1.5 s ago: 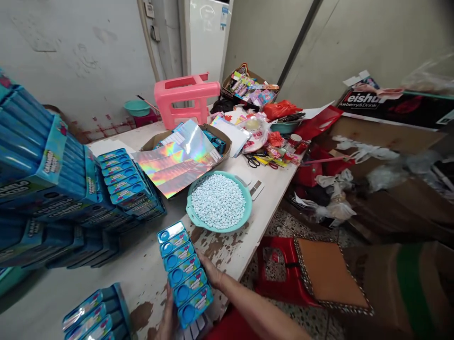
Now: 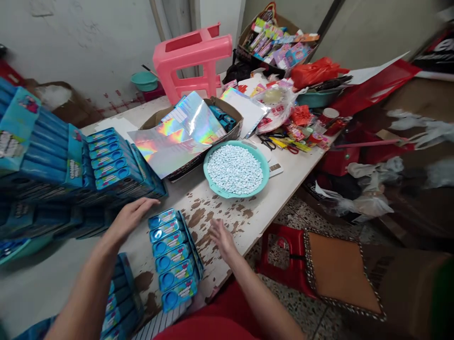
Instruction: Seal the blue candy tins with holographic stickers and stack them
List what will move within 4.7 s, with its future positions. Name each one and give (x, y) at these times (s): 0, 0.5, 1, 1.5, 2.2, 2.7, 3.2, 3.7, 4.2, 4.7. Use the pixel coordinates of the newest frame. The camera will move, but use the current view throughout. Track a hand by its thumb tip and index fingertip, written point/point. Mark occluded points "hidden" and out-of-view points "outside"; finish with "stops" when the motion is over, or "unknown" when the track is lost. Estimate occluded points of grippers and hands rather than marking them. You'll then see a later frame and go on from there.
pack of blue candy tins: (174, 260) (190, 246) (205, 229) stops
holographic sticker sheet: (162, 323) (162, 323) (162, 323) outside outside outside hidden hidden hidden outside
left hand: (157, 201)/(160, 202) (171, 235)/(195, 229) (171, 287)/(175, 277) (170, 314)/(174, 310) outside outside outside/(261, 313) outside outside outside
right hand: (223, 220)/(215, 218) (203, 234)/(190, 241) (227, 262)/(223, 263) (205, 291)/(212, 288) (233, 280)/(229, 300) (273, 329)/(273, 332) outside outside outside outside

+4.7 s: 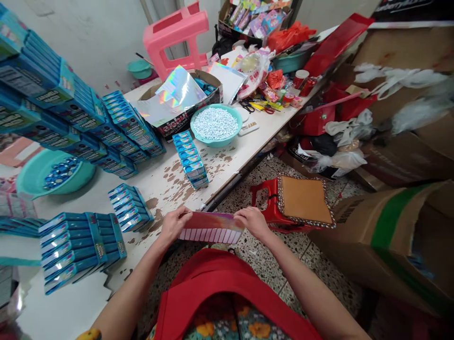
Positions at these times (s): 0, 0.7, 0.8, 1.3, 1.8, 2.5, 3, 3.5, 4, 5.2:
holographic sticker sheet: (211, 228) (164, 224) (171, 222) (167, 215) (181, 199) (176, 203) (176, 202) (197, 191) (217, 197) (181, 201)
left hand: (191, 213)/(192, 217) (149, 219)/(152, 222) (153, 224)/(156, 227) (146, 219)/(150, 222) (186, 199)/(188, 204) (184, 198)/(185, 202) (184, 197)/(184, 202) (214, 193)/(217, 195) (219, 196)/(223, 196) (174, 210)/(176, 212)
right hand: (234, 216)/(234, 219) (191, 209)/(190, 209) (192, 207)/(193, 209) (189, 199)/(188, 201) (195, 193)/(192, 190) (194, 201)/(190, 195) (195, 198)/(195, 189) (215, 190)/(214, 193) (228, 198)/(228, 201) (217, 203)/(209, 204)

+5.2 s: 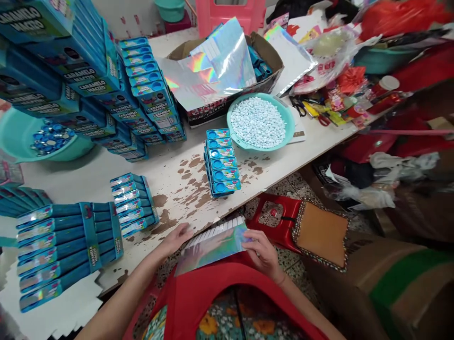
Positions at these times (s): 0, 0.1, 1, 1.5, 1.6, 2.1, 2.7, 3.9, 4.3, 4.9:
holographic sticker sheet: (213, 246) (222, 243) (255, 263) (255, 246) (256, 244) (261, 248) (272, 243) (196, 242) (196, 219) (185, 216)
right hand: (250, 246)/(243, 248) (258, 250)/(250, 250) (303, 283)/(294, 270) (288, 254)/(284, 245) (291, 253)/(286, 248) (295, 253)/(290, 249) (306, 262)/(298, 249) (223, 223)/(219, 222) (222, 209)/(219, 207) (219, 212)/(215, 202)

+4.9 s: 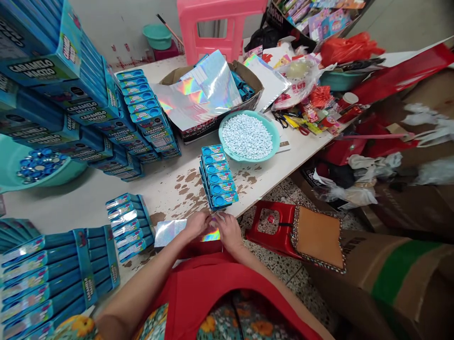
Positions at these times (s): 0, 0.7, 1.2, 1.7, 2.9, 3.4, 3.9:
holographic sticker sheet: (186, 232) (187, 231) (207, 237) (268, 231) (226, 253) (192, 252) (198, 243)
left hand: (211, 217)/(209, 221) (208, 215)/(208, 218) (217, 215)/(217, 218) (250, 210)/(250, 217) (214, 249)/(211, 254) (168, 254)/(166, 261) (205, 229)/(205, 234)
right hand: (219, 225)/(214, 215) (222, 227)/(222, 217) (233, 236)/(231, 235) (268, 248)/(281, 237) (243, 236)/(243, 237) (214, 231)/(212, 233) (215, 224)/(209, 221)

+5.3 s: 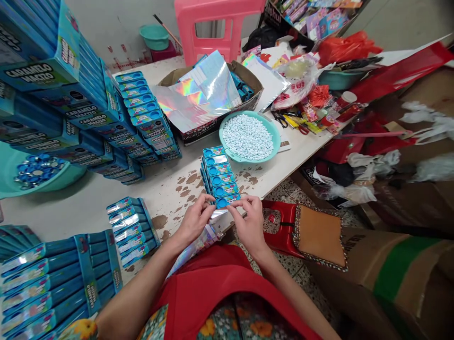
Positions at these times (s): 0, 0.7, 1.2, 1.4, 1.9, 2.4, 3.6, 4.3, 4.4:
left hand: (216, 208)/(217, 204) (210, 203)/(211, 198) (199, 231)/(194, 233) (197, 233)/(198, 232) (197, 229)/(197, 233) (211, 224)/(213, 226) (195, 239)/(191, 239) (195, 230)/(196, 235) (195, 231)/(195, 235)
right hand: (232, 207)/(232, 208) (234, 199)/(241, 194) (243, 216)/(244, 212) (212, 235)/(208, 229) (209, 244)/(206, 238) (221, 224)/(220, 228) (214, 226)/(209, 221) (205, 241)/(199, 230) (202, 241)/(197, 226)

